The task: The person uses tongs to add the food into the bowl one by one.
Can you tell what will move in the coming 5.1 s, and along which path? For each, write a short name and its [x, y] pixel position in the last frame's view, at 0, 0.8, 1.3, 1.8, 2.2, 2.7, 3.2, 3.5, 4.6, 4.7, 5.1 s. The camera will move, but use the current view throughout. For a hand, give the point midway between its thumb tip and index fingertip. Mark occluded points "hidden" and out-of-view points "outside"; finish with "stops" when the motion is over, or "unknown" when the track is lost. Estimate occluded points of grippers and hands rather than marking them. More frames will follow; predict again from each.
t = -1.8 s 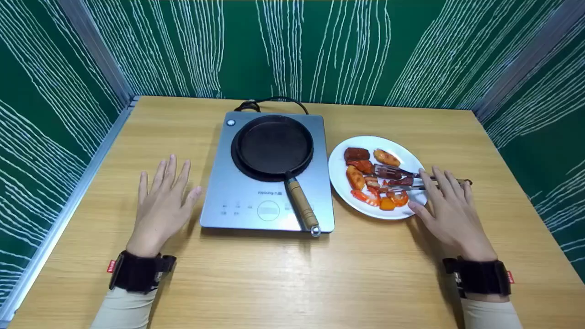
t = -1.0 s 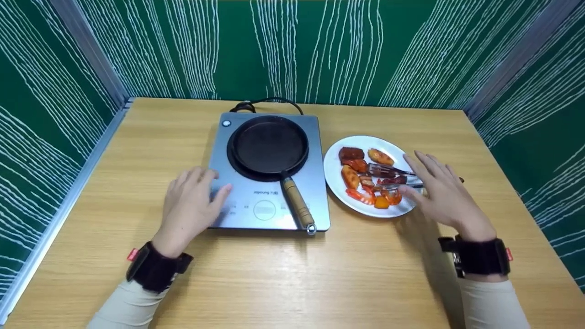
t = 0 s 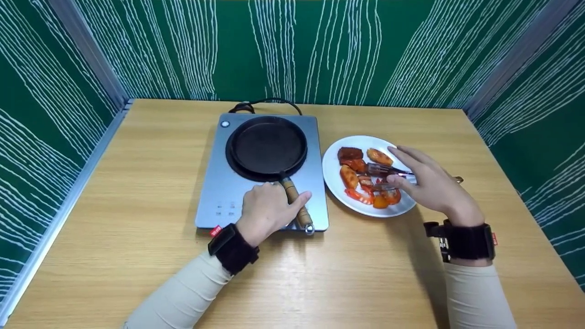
metal tongs: [402, 176] [402, 176] [402, 176] [402, 176] [402, 176] [402, 176] [402, 176] [402, 176] [412, 168] [413, 161] [397, 159]
left hand: [307, 202] [287, 202] [266, 206] [243, 193] [236, 189] [234, 185] stops

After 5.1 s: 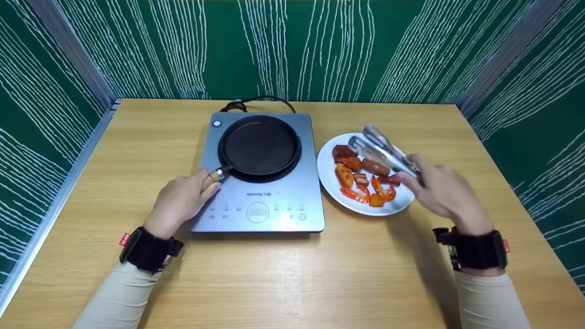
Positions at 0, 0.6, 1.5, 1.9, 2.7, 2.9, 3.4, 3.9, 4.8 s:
metal tongs: [393, 158] [377, 180] [370, 184] [371, 184] [374, 181] [378, 178] [362, 164] [312, 142] [279, 126]
golden chicken wing: [344, 175] [344, 175] [343, 175] [341, 175] [341, 172] [344, 168] [326, 151] [276, 137] [251, 126]
right hand: [413, 166] [398, 186] [390, 191] [391, 190] [396, 187] [398, 184] [383, 175] [336, 149] [302, 129]

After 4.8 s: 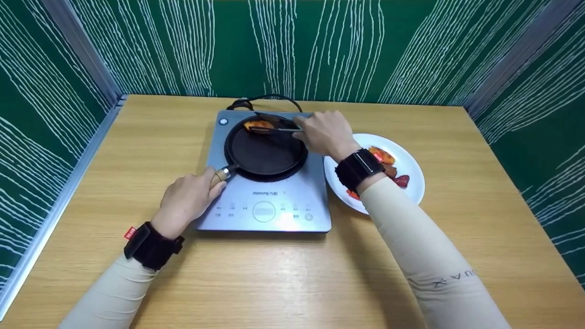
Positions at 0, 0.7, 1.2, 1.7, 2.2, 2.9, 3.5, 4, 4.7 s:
metal tongs: [287, 125] [292, 125] [296, 126] [346, 124] [389, 148] [396, 166] [396, 169] [395, 168] [395, 165]
right hand: [310, 129] [315, 128] [318, 128] [364, 129] [407, 153] [414, 171] stops

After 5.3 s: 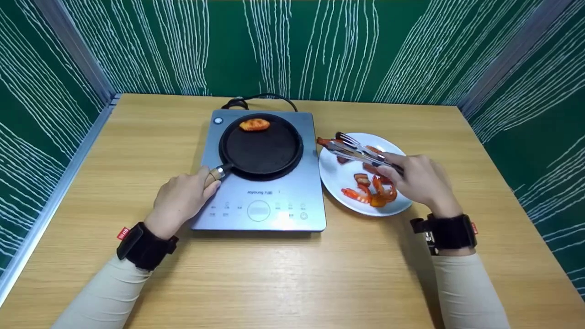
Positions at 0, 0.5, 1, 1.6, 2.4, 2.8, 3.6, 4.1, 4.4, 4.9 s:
metal tongs: [372, 155] [343, 158] [300, 143] [275, 140] [275, 137] [299, 142] [380, 152] [386, 156] [383, 156] [385, 160]
reddish chicken drumstick: [333, 144] [306, 146] [265, 133] [247, 131] stops
right hand: [389, 162] [362, 163] [322, 153] [295, 143] [296, 142] [318, 146] [396, 159] [404, 162] stops

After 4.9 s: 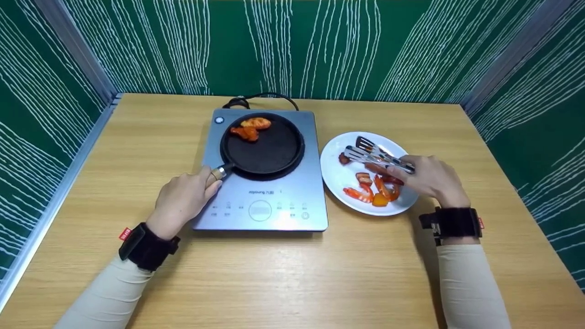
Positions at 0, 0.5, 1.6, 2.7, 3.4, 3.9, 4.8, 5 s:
metal tongs: [388, 159] [396, 163] [385, 160] [387, 163] [388, 156] [359, 146] [309, 131] [306, 131]
dark brown meat chunk: [347, 157] [347, 157] [347, 153] [349, 155] [347, 147] [317, 135] [284, 127] [283, 128]
right hand: [405, 164] [410, 165] [402, 165] [402, 167] [402, 162] [377, 154] [332, 141] [330, 141]

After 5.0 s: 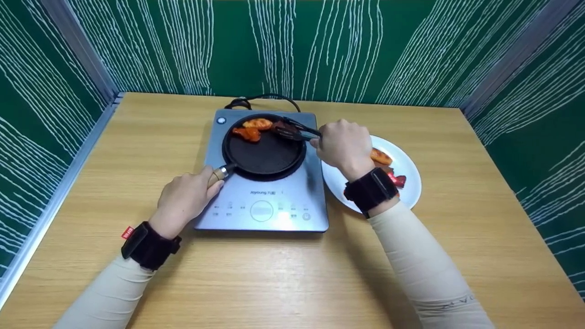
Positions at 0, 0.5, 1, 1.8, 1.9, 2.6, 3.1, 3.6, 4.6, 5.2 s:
metal tongs: [308, 133] [303, 133] [303, 131] [357, 133] [373, 136] [414, 158] [416, 162] [415, 164] [413, 162] [408, 156]
golden chicken wing: [381, 156] [381, 156] [381, 156] [381, 156] [381, 156] [381, 156] [381, 156] [380, 154] [377, 149] [373, 139]
right hand: [331, 143] [327, 143] [326, 141] [373, 144] [387, 146] [430, 164] [431, 168] [429, 170] [429, 168] [423, 160]

